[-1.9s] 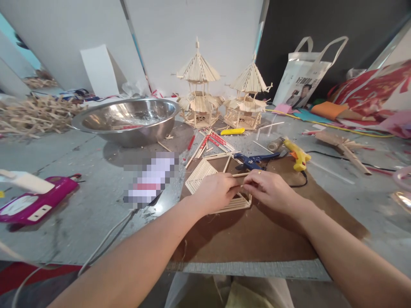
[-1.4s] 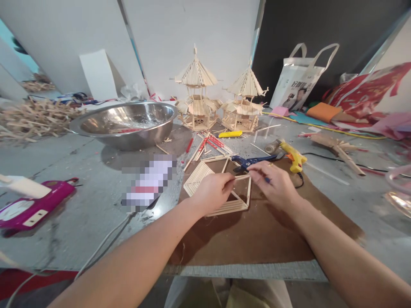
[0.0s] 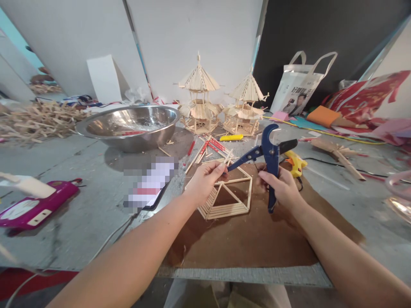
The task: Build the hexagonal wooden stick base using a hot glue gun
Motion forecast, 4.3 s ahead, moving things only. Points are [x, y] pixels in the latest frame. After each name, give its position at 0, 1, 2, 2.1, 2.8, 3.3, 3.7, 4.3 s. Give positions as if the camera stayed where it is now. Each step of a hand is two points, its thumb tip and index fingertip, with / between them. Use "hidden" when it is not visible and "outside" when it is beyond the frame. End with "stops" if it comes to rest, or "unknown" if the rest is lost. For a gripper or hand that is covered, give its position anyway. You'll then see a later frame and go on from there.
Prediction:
blue pipe cutter: [270, 156] [261, 164] [246, 178] [246, 178] [245, 177] [243, 175] stops
thin wooden stick: [226, 163] [229, 164] [233, 173] [233, 173] [230, 172] [227, 171] stops
left hand: [225, 166]/[227, 172] [229, 169]/[230, 176] [234, 176]/[238, 183] [234, 177]/[236, 184] [235, 175]/[240, 176] [232, 172]/[232, 183] [230, 170]/[234, 174] [232, 169]/[234, 174]
right hand: [260, 172]/[260, 171] [260, 179]/[259, 170] [252, 192]/[248, 176] [252, 191]/[248, 177] [251, 188]/[251, 181] [249, 187]/[252, 183] [247, 184]/[250, 180] [247, 184]/[250, 181]

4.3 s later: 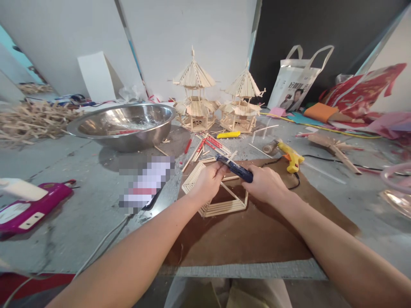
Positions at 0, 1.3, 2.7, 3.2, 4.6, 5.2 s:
blue pipe cutter: [238, 170] [248, 164] [247, 167] stops
thin wooden stick: [222, 167] [223, 168] [228, 197] [227, 198] [224, 200] [225, 201]
left hand: [229, 167]/[231, 172] [225, 170]/[225, 175] [235, 198]/[232, 197] [234, 199]/[233, 198] [226, 202]/[227, 204] [225, 202]/[227, 204]
right hand: [244, 181]/[248, 178] [251, 173]/[255, 162] [250, 176]/[252, 164] stops

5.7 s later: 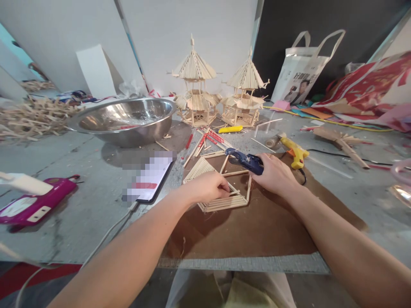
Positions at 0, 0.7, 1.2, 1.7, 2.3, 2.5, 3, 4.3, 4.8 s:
blue pipe cutter: [249, 162] [247, 164] [247, 163] [247, 163] [247, 160] [257, 153] [256, 160] [252, 162] [251, 162]
thin wooden stick: [230, 192] [225, 167] [226, 168] [225, 170] [227, 172] [230, 172] [228, 192] [226, 197] [226, 197]
left hand: [228, 194]/[229, 196] [230, 171]/[228, 178] [231, 172]/[228, 179] [231, 172]/[228, 179] [231, 172]/[229, 177] [231, 175]/[229, 179] [226, 193]/[227, 196] [228, 198]/[231, 198] [228, 198]/[229, 197]
right hand: [252, 171]/[254, 159] [254, 174]/[252, 158] [254, 172]/[253, 160] [252, 173]/[254, 162] [252, 170]/[254, 162] [252, 163]/[263, 159] stops

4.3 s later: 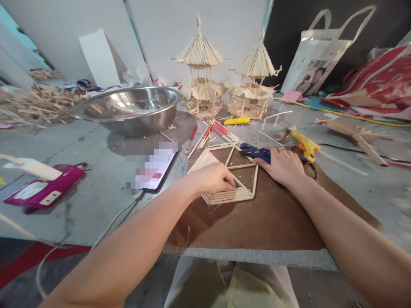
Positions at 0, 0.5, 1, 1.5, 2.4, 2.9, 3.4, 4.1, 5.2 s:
yellow hot glue gun: [306, 145] [306, 145] [306, 145] [306, 145] [306, 145] [306, 145] [306, 143] [311, 123] [288, 139]
thin wooden stick: [231, 189] [230, 189] [230, 189] [230, 189] [229, 190] [228, 189] [229, 187] [229, 161] [227, 157]
left hand: [233, 190]/[236, 190] [233, 190]/[234, 190] [231, 191]/[233, 191] [232, 191]/[234, 191] [231, 190]/[233, 191] [230, 190]/[232, 191] [230, 192]/[231, 191] [236, 163]/[234, 164] [231, 154]/[231, 160]
right hand: [255, 158]/[270, 153] [255, 158]/[269, 153] [256, 158]/[266, 151] [255, 158]/[266, 150] [257, 158]/[264, 149] [277, 143]/[280, 139] [301, 146]/[314, 148] [311, 131]/[315, 132] [285, 146]/[279, 159]

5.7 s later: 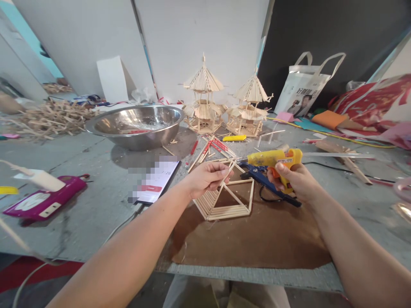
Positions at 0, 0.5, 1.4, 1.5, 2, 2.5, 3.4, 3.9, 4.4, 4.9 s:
yellow hot glue gun: [279, 159] [279, 158] [266, 175] [267, 175] [267, 174] [267, 175] [254, 185] stops
thin wooden stick: [227, 175] [227, 174] [218, 160] [218, 160] [219, 160] [218, 160] [226, 174] [227, 177] stops
left hand: [231, 172]/[232, 177] [232, 173]/[232, 177] [220, 160]/[220, 165] [221, 160]/[220, 165] [221, 161]/[220, 165] [221, 161]/[221, 166] [230, 173]/[228, 174] [233, 178]/[232, 180] stops
right hand: [276, 165]/[274, 175] [276, 165]/[273, 176] [257, 188]/[254, 180] [257, 187]/[254, 179] [257, 185]/[254, 178] [257, 186]/[253, 178] [254, 187]/[264, 202] [251, 190]/[264, 205] stops

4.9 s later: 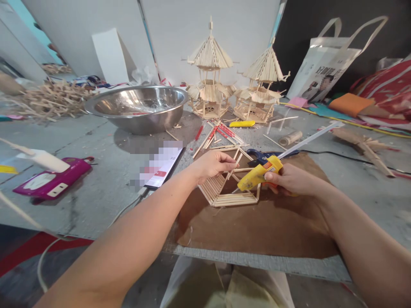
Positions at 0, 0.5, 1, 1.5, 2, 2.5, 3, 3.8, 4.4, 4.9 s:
yellow hot glue gun: [262, 173] [271, 171] [283, 161] [281, 161] stops
thin wooden stick: [234, 165] [235, 171] [235, 186] [234, 190] stops
left hand: [241, 166]/[240, 168] [239, 173]/[238, 175] [235, 188]/[238, 190] [237, 191]/[236, 193] [234, 192]/[236, 193] [235, 193]/[238, 194] [234, 193]/[237, 194] stops
right hand: [262, 176]/[276, 192] [274, 173]/[282, 189] [288, 159]/[290, 178] [286, 161]/[288, 178] [286, 161]/[287, 177] [286, 160]/[286, 176] stops

